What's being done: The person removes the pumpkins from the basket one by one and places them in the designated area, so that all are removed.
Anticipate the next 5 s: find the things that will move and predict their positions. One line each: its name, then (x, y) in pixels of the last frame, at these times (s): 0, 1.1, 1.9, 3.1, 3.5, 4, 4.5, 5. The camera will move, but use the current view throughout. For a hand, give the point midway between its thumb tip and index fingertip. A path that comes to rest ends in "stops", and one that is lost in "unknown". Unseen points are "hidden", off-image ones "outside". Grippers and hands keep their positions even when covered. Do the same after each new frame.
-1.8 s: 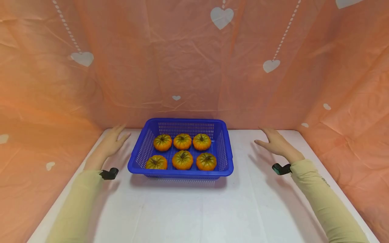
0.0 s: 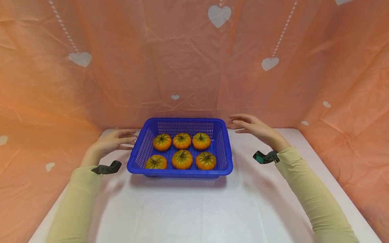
left hand: (133, 135) (138, 141) stops
right hand: (229, 120) (202, 134) (195, 143) (196, 151) (196, 153) (196, 160) stops

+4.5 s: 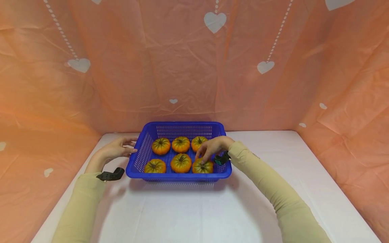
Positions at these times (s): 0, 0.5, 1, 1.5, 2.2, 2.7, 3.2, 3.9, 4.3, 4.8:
small orange pumpkin: (203, 167) (202, 165) (201, 156) (209, 146) (229, 131) (241, 134) (240, 138) (237, 143) stops
right hand: (196, 163) (196, 161) (197, 149) (207, 138) (231, 125) (244, 129) (243, 134) (241, 140) stops

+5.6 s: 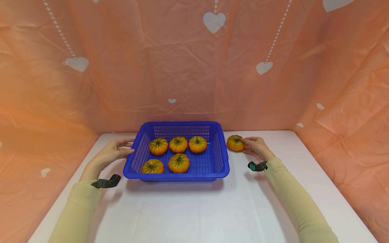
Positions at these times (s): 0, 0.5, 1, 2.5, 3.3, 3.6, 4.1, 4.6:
right hand: (241, 141) (247, 132) (244, 120) (204, 125) (197, 131) (197, 131) (195, 134) (195, 135)

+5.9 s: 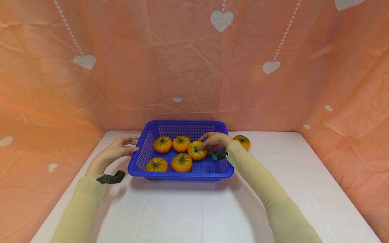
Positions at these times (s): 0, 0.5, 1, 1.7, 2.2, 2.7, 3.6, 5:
small orange pumpkin: (197, 151) (197, 140) (210, 124) (234, 119) (247, 122) (253, 125) (260, 137) (260, 144)
right hand: (197, 146) (198, 136) (213, 119) (238, 115) (252, 118) (259, 122) (264, 136) (265, 141)

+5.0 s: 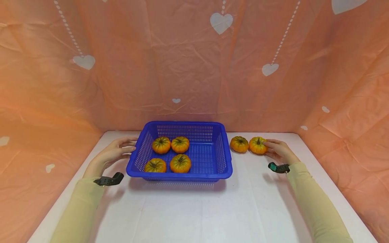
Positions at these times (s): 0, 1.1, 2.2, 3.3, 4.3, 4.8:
right hand: (263, 142) (265, 142) (269, 136) (231, 119) (190, 132) (184, 141)

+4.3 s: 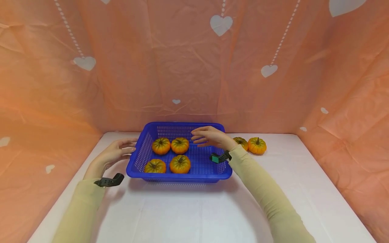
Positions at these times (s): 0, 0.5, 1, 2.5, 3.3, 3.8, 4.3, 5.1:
small orange pumpkin: (180, 164) (180, 164) (180, 164) (179, 167) (180, 167) (180, 162) (184, 151) (207, 137)
right hand: (190, 133) (184, 142) (181, 150) (178, 162) (179, 162) (180, 155) (186, 144) (209, 130)

